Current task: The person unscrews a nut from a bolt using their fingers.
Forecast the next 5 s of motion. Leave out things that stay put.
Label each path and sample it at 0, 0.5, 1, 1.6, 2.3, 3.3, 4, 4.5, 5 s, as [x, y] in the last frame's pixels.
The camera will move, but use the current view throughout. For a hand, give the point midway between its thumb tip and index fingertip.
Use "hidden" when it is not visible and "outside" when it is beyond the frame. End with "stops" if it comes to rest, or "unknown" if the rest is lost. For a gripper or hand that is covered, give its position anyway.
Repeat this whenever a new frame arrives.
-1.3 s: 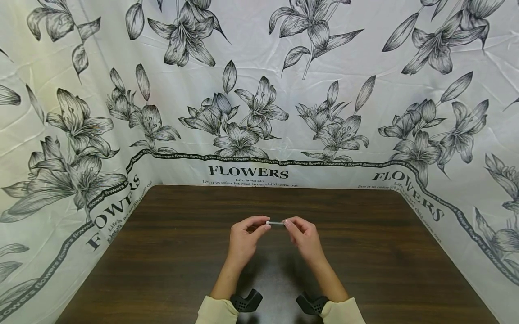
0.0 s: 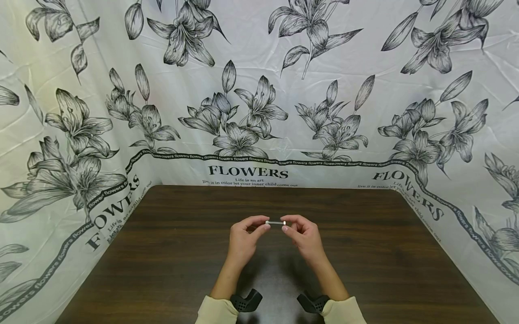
silver metal bolt: [275, 222] [275, 222] [277, 224] [277, 225] [276, 223] [277, 224] [275, 224] [274, 225] [273, 236]
left hand: [264, 223] [264, 223] [266, 225] [266, 225] [265, 224] [266, 224] [265, 224] [263, 226] [262, 235]

